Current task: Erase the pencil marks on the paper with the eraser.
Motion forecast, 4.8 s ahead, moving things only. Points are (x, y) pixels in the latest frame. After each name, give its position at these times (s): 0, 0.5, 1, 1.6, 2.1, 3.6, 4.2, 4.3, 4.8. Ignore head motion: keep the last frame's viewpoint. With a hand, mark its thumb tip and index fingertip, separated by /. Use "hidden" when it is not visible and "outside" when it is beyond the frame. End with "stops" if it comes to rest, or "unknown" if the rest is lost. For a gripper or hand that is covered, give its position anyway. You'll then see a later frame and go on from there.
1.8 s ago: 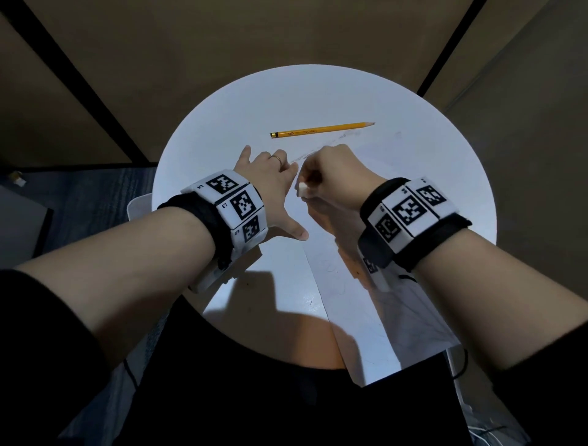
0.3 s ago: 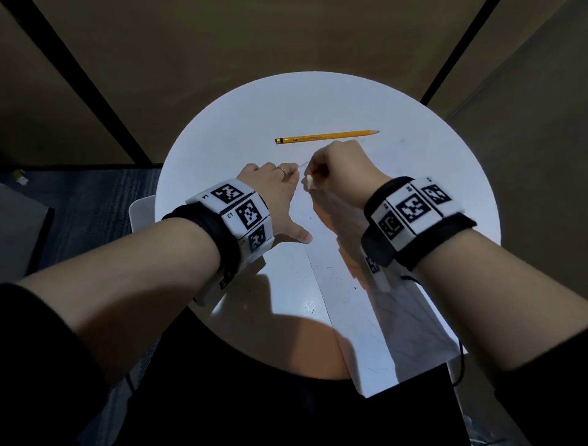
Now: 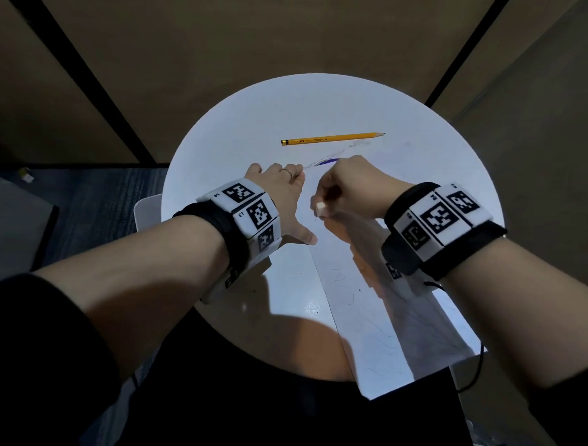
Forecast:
small white eraser: (321, 210) (315, 215) (313, 213) (319, 210) (326, 228) (320, 224) (332, 241) (319, 222) (315, 222)
left hand: (318, 235)/(304, 168) (318, 238)/(303, 169) (319, 237)/(305, 170) (329, 252)/(323, 182) stops
right hand: (320, 207)/(319, 208) (318, 210)/(312, 209) (323, 203)/(313, 208) (319, 206)/(319, 207) (328, 223)/(325, 225) (326, 214)/(317, 218) (337, 232)/(330, 235) (323, 212)/(318, 217) (321, 212)/(317, 216)

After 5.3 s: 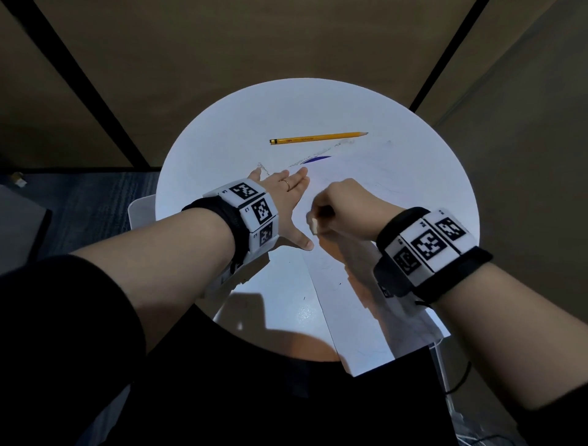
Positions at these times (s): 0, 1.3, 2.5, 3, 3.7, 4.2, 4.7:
small white eraser: (314, 225) (328, 239) (318, 231) (306, 227) (308, 245) (305, 230) (304, 224)
white paper sheet with pencil marks: (365, 247) (365, 247) (365, 247) (357, 253) (358, 256) (357, 256) (350, 242)
left hand: (315, 243)/(307, 175) (315, 243)/(306, 175) (302, 228)/(298, 171) (296, 220)/(284, 168) (298, 242)/(283, 167) (299, 212)/(287, 154) (297, 203)/(298, 191)
right hand: (319, 218)/(313, 224) (338, 234)/(326, 237) (320, 227)/(320, 224) (300, 227)/(302, 224) (308, 245)/(305, 244) (302, 230)/(301, 227) (300, 224)/(299, 218)

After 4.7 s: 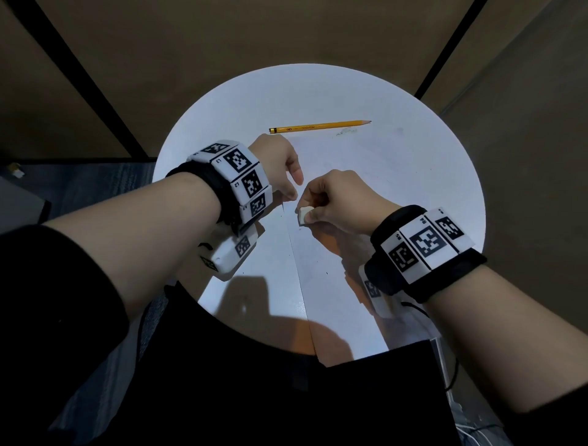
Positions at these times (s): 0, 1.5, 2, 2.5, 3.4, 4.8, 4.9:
small white eraser: (304, 215) (303, 215) (307, 222) (313, 231) (316, 242) (310, 231) (311, 240)
white paper sheet with pencil marks: (352, 235) (355, 220) (357, 220) (357, 219) (359, 221) (362, 203) (363, 204)
left hand: (297, 194)/(298, 182) (296, 207)/(290, 175) (299, 218)/(286, 188) (305, 218)/(291, 187) (306, 217)/(287, 193) (306, 223)/(298, 176) (306, 224)/(298, 176)
right hand: (301, 216)/(299, 210) (301, 212)/(300, 208) (300, 222)/(303, 219) (310, 230)/(311, 225) (314, 239)/(314, 236) (306, 227)/(309, 227) (307, 235)/(310, 237)

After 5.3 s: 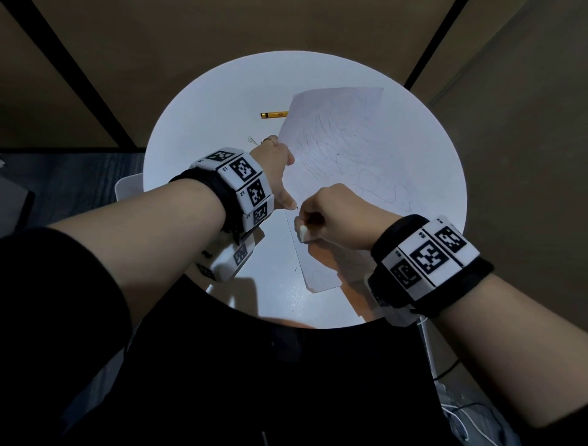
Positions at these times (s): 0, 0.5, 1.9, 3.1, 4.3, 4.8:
small white eraser: (304, 234) (300, 228) (312, 266) (316, 250) (304, 180) (312, 220)
white paper sheet with pencil marks: (351, 184) (347, 185) (349, 190) (350, 192) (343, 188) (351, 208)
left hand: (296, 204)/(288, 159) (301, 195)/(303, 175) (304, 238)/(305, 186) (310, 255)/(305, 187) (281, 184)/(278, 146) (273, 173)/(270, 136)
right hand: (303, 224)/(305, 229) (297, 224)/(302, 222) (309, 268)/(311, 268) (308, 250)/(312, 249) (300, 179)/(302, 180) (313, 226)/(311, 223)

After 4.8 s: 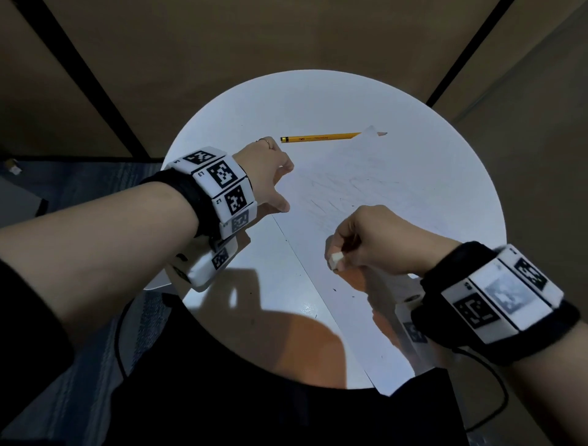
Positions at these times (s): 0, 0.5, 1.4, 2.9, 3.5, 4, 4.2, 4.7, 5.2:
small white eraser: (335, 260) (282, 184) (286, 212) (307, 231) (322, 260) (327, 265) (327, 264) (330, 254) (334, 271)
left hand: (293, 203)/(290, 161) (275, 212)/(275, 174) (285, 211)/(284, 180) (309, 247)/(295, 207) (310, 253)/(298, 195) (315, 264)/(288, 224) (314, 267)/(287, 227) (320, 279)/(336, 201) (319, 285)/(333, 201)
right hand: (336, 266)/(335, 266) (278, 183)/(280, 178) (286, 207)/(284, 208) (306, 230)/(307, 224) (325, 257)/(322, 262) (331, 261)/(324, 263) (326, 265)/(323, 263) (325, 255)/(327, 251) (331, 270)/(329, 270)

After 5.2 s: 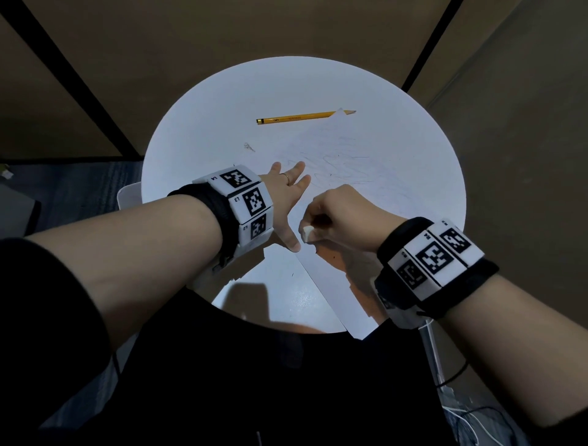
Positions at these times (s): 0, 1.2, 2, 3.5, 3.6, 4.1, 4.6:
small white eraser: (308, 234) (315, 235) (268, 195) (295, 228) (301, 214) (300, 212) (303, 234)
white paper sheet with pencil marks: (348, 213) (351, 215) (338, 219) (340, 217) (337, 215) (332, 218) (332, 219)
left hand: (296, 248)/(307, 174) (263, 175)/(258, 148) (255, 181)/(264, 163) (256, 179)/(265, 163) (253, 169)/(262, 156) (296, 238)/(308, 182) (293, 260)/(309, 176)
right hand: (305, 233)/(303, 233) (314, 237)/(313, 236) (267, 191)/(265, 193) (301, 228)/(298, 233) (298, 216)/(300, 216) (297, 211)/(299, 206) (304, 233)/(303, 236)

